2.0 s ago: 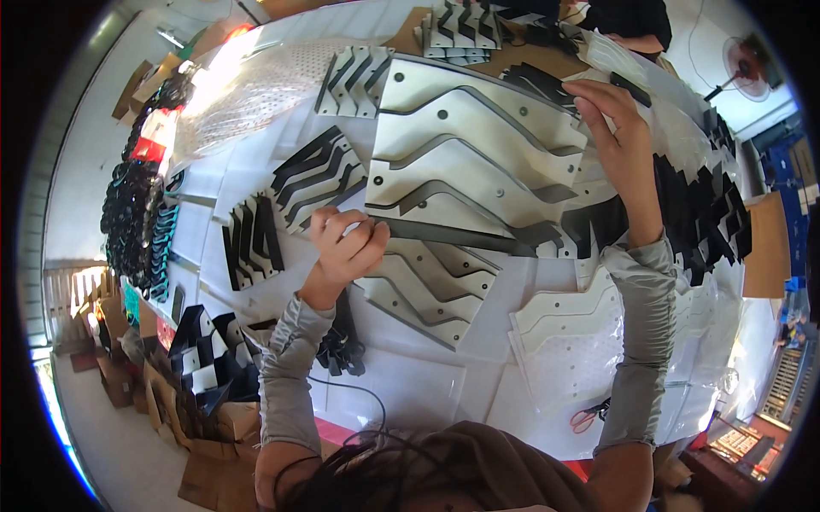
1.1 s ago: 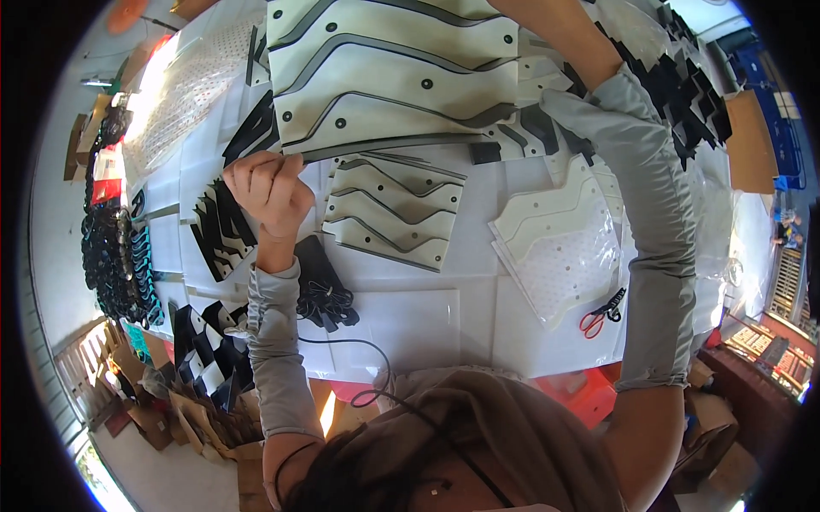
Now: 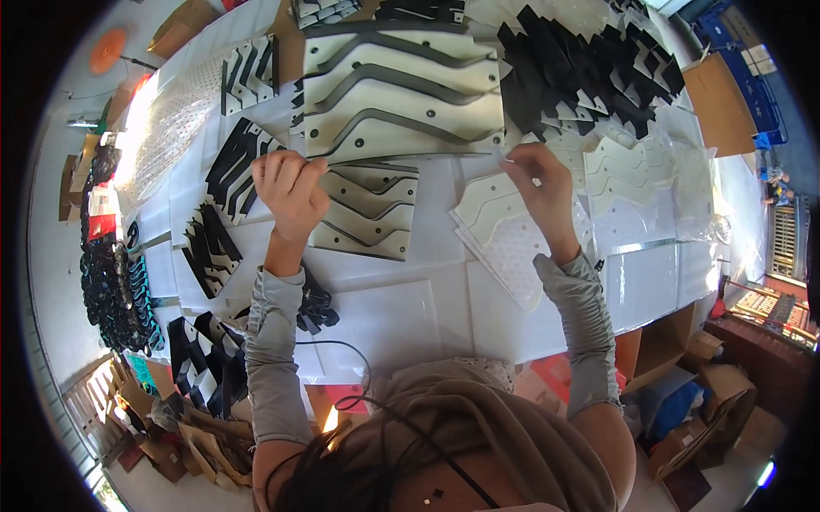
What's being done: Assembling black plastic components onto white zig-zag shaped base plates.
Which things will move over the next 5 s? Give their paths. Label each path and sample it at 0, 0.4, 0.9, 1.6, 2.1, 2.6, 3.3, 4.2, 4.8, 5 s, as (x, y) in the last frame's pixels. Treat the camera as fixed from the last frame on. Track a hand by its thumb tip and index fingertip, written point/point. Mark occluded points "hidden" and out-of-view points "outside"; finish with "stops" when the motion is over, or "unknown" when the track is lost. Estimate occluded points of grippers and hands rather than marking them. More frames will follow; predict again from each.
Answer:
white zig-zag plate panel with black strips: (402, 92) (389, 161) (363, 89) (411, 158) (370, 288) (394, 333) (429, 341) (437, 350) (496, 267) (527, 226)
left hand: (312, 174)/(322, 163) (357, 228)/(361, 227) (298, 251)/(304, 232) (344, 258)/(332, 246) (302, 288)/(320, 247) (319, 387)/(334, 374) (462, 389)/(454, 379) (466, 389)/(461, 381) (366, 31)/(324, 6) (362, 10)/outside
right hand: (499, 172)/(501, 152) (457, 253)/(445, 237) (490, 194)/(504, 166) (506, 205)/(505, 195) (478, 262)/(475, 256) (450, 269)/(444, 265) (451, 324)/(436, 318) (457, 325)/(446, 321) (513, 261)/(494, 248) (556, 215)/(545, 204)

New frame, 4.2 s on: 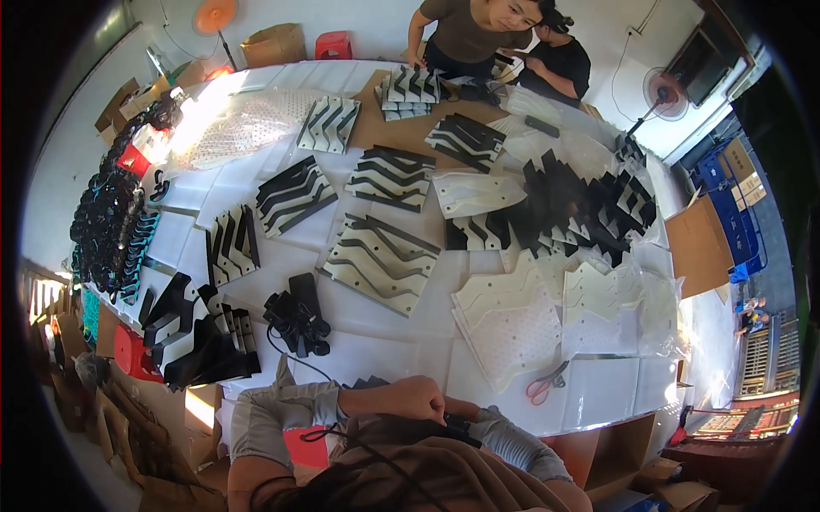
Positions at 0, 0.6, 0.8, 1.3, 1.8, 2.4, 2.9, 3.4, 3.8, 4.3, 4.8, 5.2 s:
white zig-zag plate panel with black strips: (410, 403) (479, 341) (509, 317) (495, 333) (495, 339) (491, 326) (495, 313) stops
white zig-zag plate panel with black strips: (411, 87) (411, 87) (411, 87) (411, 87) (413, 86) (370, 47) (348, 30) (328, 66) (280, 153) (354, 187) (404, 192) (414, 248)
left hand: (441, 423)/(437, 418) (449, 131)/(426, 100) (445, 115)/(429, 90) (412, 113)/(402, 109) (416, 91)/(407, 92) (356, 71)/(350, 72) (291, 91)/(293, 82) (276, 118)/(271, 109) (253, 161)/(243, 170) (334, 211)/(326, 212) (367, 229)/(355, 235) (360, 279)/(345, 284)
right hand: (431, 389)/(421, 385) (495, 336)/(482, 323) (535, 311)/(528, 301) (528, 326)/(525, 317) (522, 330)/(524, 317) (523, 320)/(520, 310) (517, 272)/(514, 251) (474, 153)/(468, 120) (488, 298)/(485, 290) (473, 310)/(472, 298) (489, 243)/(496, 220) (516, 323)/(519, 306)

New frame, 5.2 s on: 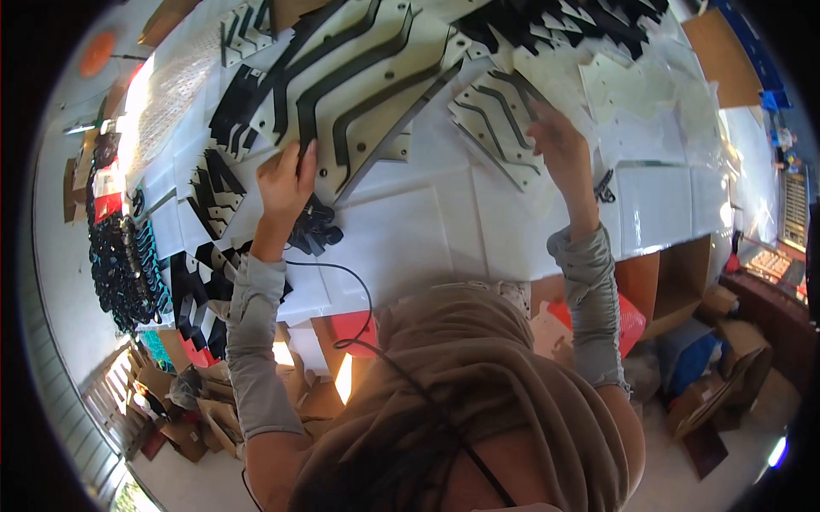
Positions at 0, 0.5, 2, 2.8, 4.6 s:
white zig-zag plate panel with black strips: (356, 87) (440, 244) (426, 218) stops
left hand: (319, 153)/(306, 167) (405, 273)/(392, 277) (387, 261)/(387, 254) (442, 252)/(449, 243) (459, 247)/(458, 239)
right hand: (533, 135)/(530, 112) (533, 274)/(530, 261) (501, 229)/(497, 220) (502, 226)/(497, 222) (499, 208)/(496, 203)

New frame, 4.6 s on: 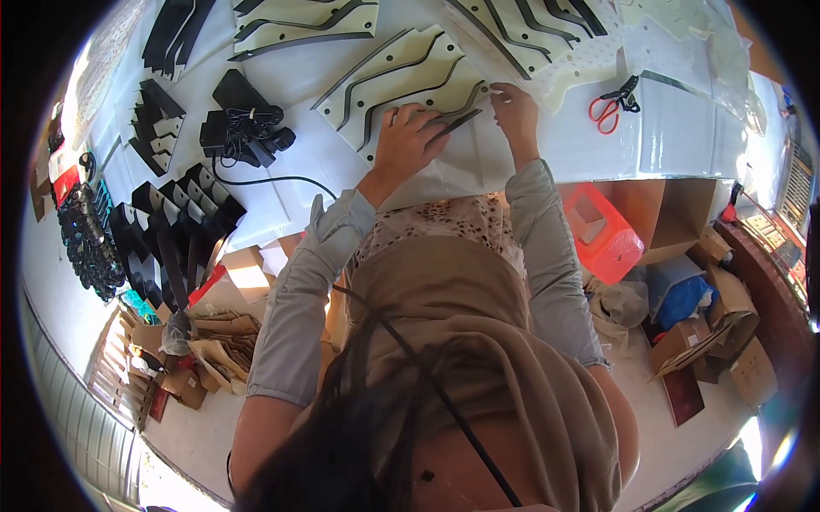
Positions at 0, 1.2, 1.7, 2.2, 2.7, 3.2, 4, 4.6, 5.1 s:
white zig-zag plate panel with black strips: (402, 95) (389, 114) (395, 107) (398, 97) (396, 97) (388, 99) (392, 101) (387, 98) (389, 109)
left hand: (443, 138)/(442, 128) (375, 173)/(380, 175) (374, 175)/(380, 181) (434, 150)/(421, 118) (443, 130)/(438, 110) (442, 130)/(440, 115) (416, 78)/(393, 59) (435, 58)/(416, 39) (363, 116)/(351, 91)
right hand: (495, 94)/(491, 88) (465, 134)/(459, 123) (483, 117)/(479, 101) (491, 109)/(478, 105) (482, 102)/(480, 111) (480, 106)/(482, 112) (487, 106)/(483, 111) stops

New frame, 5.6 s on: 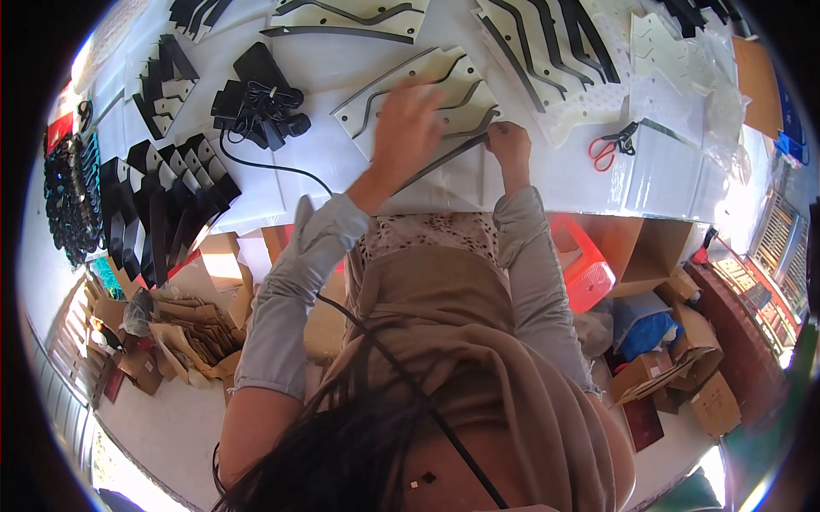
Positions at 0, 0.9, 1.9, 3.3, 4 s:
left hand: (434, 115)/(426, 91) (452, 149)/(451, 148) stops

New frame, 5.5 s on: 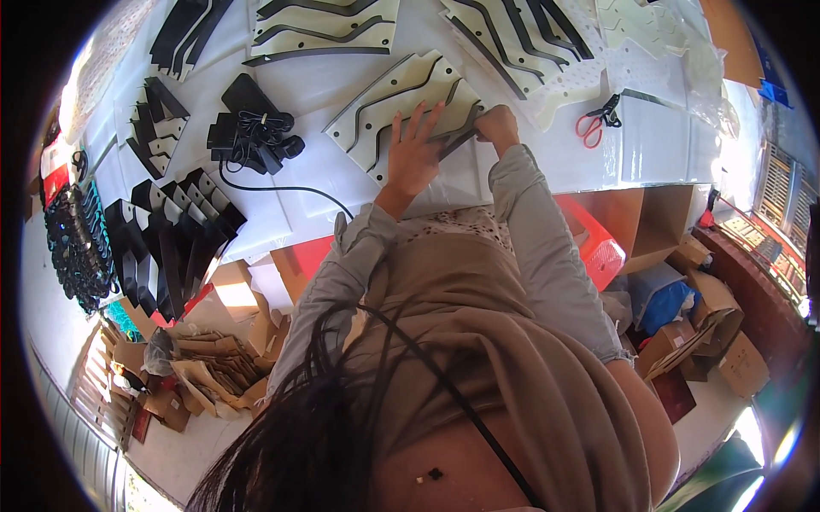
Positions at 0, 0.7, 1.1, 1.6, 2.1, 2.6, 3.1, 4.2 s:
white zig-zag plate panel with black strips: (405, 114) (402, 114) (411, 112) (333, 151) (370, 219) (380, 242) (379, 240) (372, 189)
right hand: (478, 123)/(480, 129) (475, 121)/(479, 130) (478, 129)/(476, 127) (416, 86)/(401, 88) (342, 115)/(321, 101) (387, 180)/(359, 174) (383, 192)/(363, 185) (389, 146)/(372, 141)

